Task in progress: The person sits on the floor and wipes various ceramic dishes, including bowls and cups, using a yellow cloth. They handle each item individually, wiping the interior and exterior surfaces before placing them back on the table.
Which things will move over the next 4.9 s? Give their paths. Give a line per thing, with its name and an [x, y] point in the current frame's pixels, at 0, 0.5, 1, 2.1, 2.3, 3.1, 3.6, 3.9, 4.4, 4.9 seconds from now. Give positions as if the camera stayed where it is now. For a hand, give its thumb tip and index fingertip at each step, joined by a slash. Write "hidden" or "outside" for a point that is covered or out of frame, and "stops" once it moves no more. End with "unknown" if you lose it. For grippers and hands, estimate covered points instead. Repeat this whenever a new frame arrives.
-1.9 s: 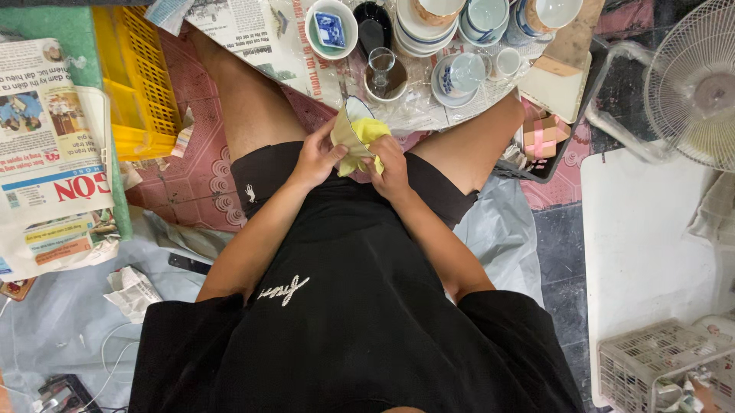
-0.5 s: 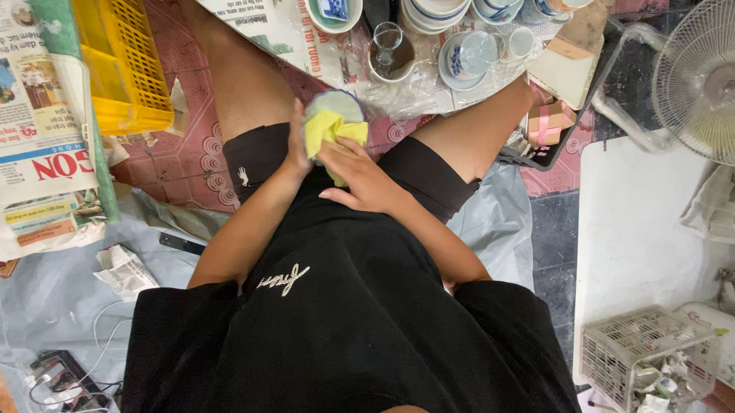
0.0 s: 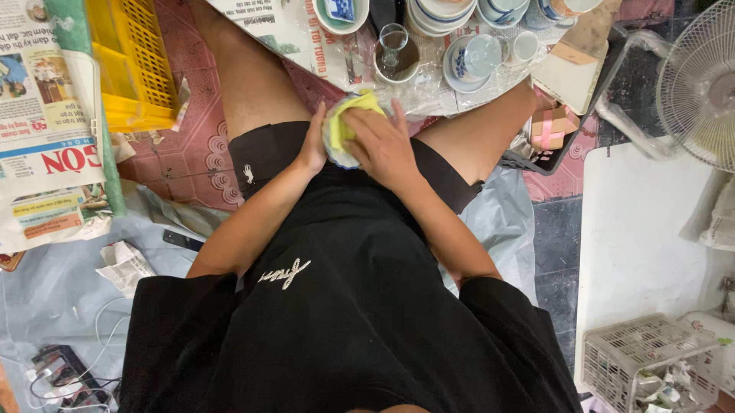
yellow cloth: [350, 117] [332, 136] [353, 125] [268, 139] [234, 174] [237, 172] [250, 174] [241, 212] [301, 106] [259, 145]
fluted bowl with blue rim: [348, 131] [308, 112] [323, 123] [277, 109] [241, 120] [252, 130] [254, 134] [246, 141] [224, 154] [303, 159]
left hand: [318, 105]/[349, 104] [297, 98]/[330, 91] [318, 112]/[339, 96] [226, 108]/[264, 91] [198, 117]/[236, 101] [211, 131]/[259, 120] [199, 154]/[248, 122] [194, 154]/[245, 122] [208, 148]/[240, 113] [260, 137]/[285, 116]
right hand: [348, 148]/[343, 117] [339, 172]/[315, 146] [366, 147]/[347, 128] [287, 183]/[256, 147] [290, 201]/[225, 158] [269, 185]/[268, 180] [270, 187]/[274, 185] [272, 213]/[261, 206] [334, 118]/[334, 101] [301, 189]/[282, 155]

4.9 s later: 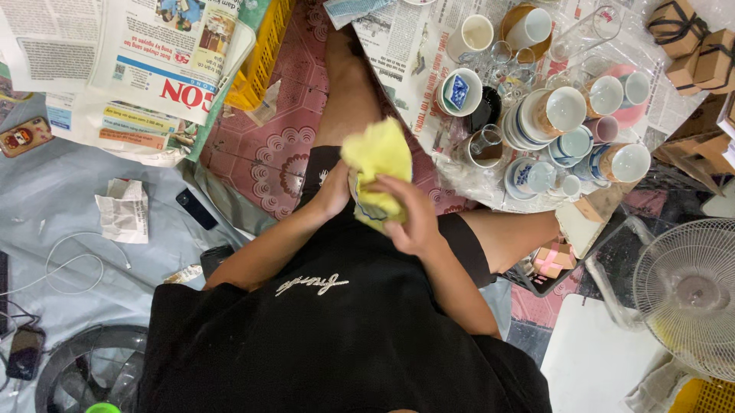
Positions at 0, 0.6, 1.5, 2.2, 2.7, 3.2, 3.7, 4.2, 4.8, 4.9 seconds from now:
yellow cloth: [378, 163] [362, 177] [341, 200] [327, 207] [360, 206] [390, 209] [426, 204] [419, 206] [427, 201] [428, 204]
fluted bowl with blue rim: [370, 189] [374, 165] [324, 163] [313, 172] [351, 168] [384, 187] [420, 181] [414, 186] [418, 190] [420, 191]
left hand: [349, 156]/[371, 150] [340, 144]/[369, 147] [317, 194]/[304, 137] [313, 204]/[301, 148] [349, 198]/[344, 143] [374, 186]/[377, 186] [405, 175]/[411, 180] [403, 205]/[412, 159] [406, 198]/[415, 168] [410, 206]/[418, 166]
right hand: [393, 210]/[391, 178] [374, 216]/[363, 190] [335, 201]/[336, 188] [325, 212]/[331, 199] [356, 208]/[359, 193] [382, 223]/[384, 208] [415, 211]/[423, 198] [410, 215]/[415, 204] [412, 220]/[420, 207] [412, 220]/[421, 208]

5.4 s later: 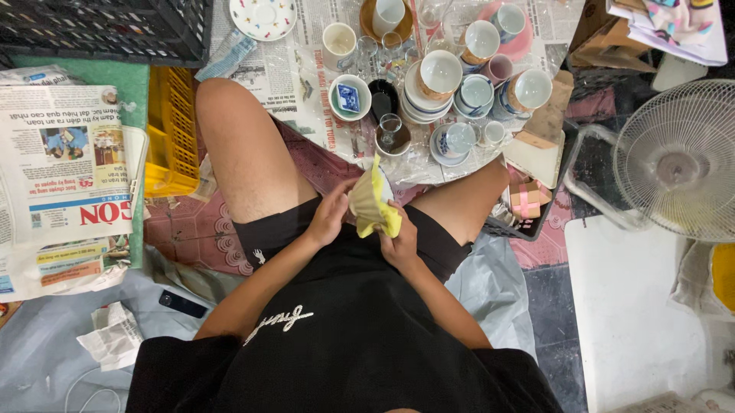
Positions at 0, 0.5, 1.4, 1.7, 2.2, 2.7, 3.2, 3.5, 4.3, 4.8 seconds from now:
yellow cloth: [385, 211] [380, 212] [388, 223] [389, 229] [349, 201] [364, 202] [371, 214] [378, 215] [367, 215] [374, 212]
fluted bowl with blue rim: [370, 198] [364, 194] [381, 204] [378, 208] [351, 194] [359, 199] [363, 202] [365, 200] [359, 203] [365, 196]
left hand: [350, 201]/[360, 183] [353, 206]/[351, 177] [366, 225]/[372, 188] [361, 211]/[367, 192] [326, 179]/[353, 181] [330, 184]/[358, 188] [348, 209]/[352, 185] [364, 221]/[352, 177] [337, 195]/[352, 188] [361, 218]/[352, 173]
right hand: [378, 224]/[378, 217] [375, 223]/[375, 209] [378, 219]/[380, 211] [379, 225]/[387, 221] [357, 235]/[353, 214] [371, 229]/[369, 212] [365, 229]/[371, 219] [373, 223]/[376, 216] [363, 227]/[367, 220] [363, 229]/[368, 213]

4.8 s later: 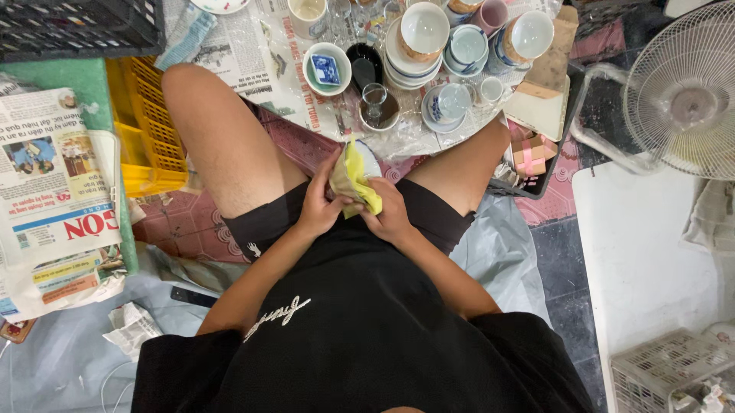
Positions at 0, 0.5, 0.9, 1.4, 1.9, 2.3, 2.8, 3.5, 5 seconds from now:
yellow cloth: [364, 188] [346, 166] [369, 178] [328, 174] [284, 151] [291, 149] [299, 153] [332, 166] [315, 186]
fluted bowl with blue rim: [353, 172] [321, 182] [328, 161] [230, 82] outside outside outside stops
cream cup with blue print: [308, 11] [308, 11] [308, 11] [308, 11] [308, 11] [308, 11] [308, 11] [237, 44] [304, 182]
left hand: [350, 197]/[336, 149] [285, 175]/[318, 155] [309, 184]/[319, 158] [209, 99]/[220, 87] [196, 4]/outside outside [292, 47]/outside [236, 56]/[225, 19] [296, 160]/[318, 162]
right hand: [354, 206]/[357, 190] [369, 198]/[363, 180] [373, 192]/[360, 185] [363, 188]/[348, 175] [321, 159]/[305, 157] [327, 156]/[310, 157] [333, 163]/[319, 160] [369, 169]/[353, 161] [324, 225]/[318, 197]

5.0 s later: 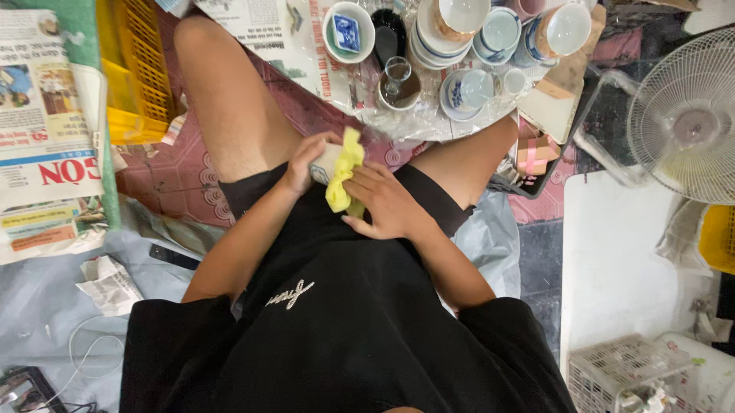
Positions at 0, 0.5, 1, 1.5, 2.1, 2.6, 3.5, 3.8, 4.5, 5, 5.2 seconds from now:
yellow cloth: [343, 172] [352, 180] [362, 175] [363, 176] [368, 171] [369, 168] [369, 171] [372, 171] [362, 171] [368, 170] [369, 168]
cream cup with blue print: [326, 164] [341, 163] [347, 159] [348, 150] [354, 149] [355, 149] [351, 149] [357, 150] [345, 149] stops
left hand: [321, 141]/[342, 145] [336, 131]/[356, 147] [346, 158]/[353, 141] [334, 143]/[348, 142] [349, 166]/[355, 127] [348, 168]/[352, 124] [338, 150]/[349, 140] [347, 169]/[353, 126] [327, 141]/[335, 161] [331, 146]/[342, 147] [336, 154]/[344, 137]
right hand: [347, 215]/[345, 185] [347, 194]/[343, 183] [349, 186]/[346, 172] [352, 185]/[351, 170] [356, 177]/[356, 161] [357, 175]/[356, 162] [358, 176]/[355, 161] [361, 174]/[359, 158] [355, 177]/[351, 162] [354, 176]/[354, 159] [358, 171]/[357, 156]

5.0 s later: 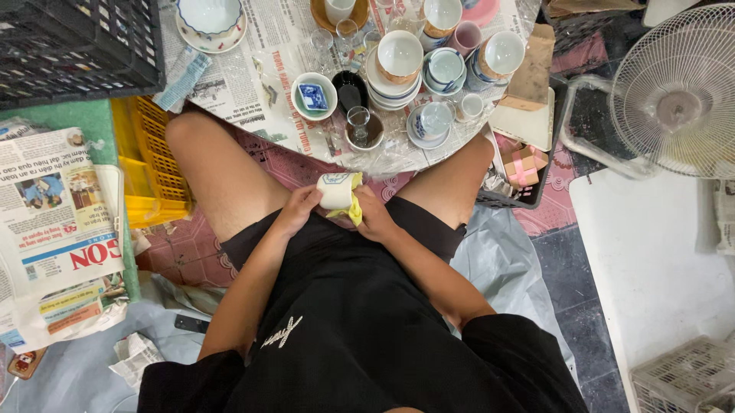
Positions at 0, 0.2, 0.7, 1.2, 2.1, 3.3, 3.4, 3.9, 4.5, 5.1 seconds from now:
left hand: [320, 192]/[332, 191] [325, 198]/[332, 182] [330, 201]/[332, 170] [318, 186]/[333, 194] [328, 200]/[330, 174] [325, 193]/[332, 178] [327, 195]/[331, 174] [326, 193]/[336, 177] [320, 188]/[336, 186] [323, 182]/[341, 186]
right hand: [342, 215]/[338, 199] [345, 209]/[341, 196] [345, 206]/[343, 196] [343, 210]/[342, 198] [344, 207]/[345, 196] [345, 207]/[345, 195] [346, 206]/[346, 194] [352, 207]/[349, 200] [343, 232]/[345, 197] [362, 222]/[363, 212]

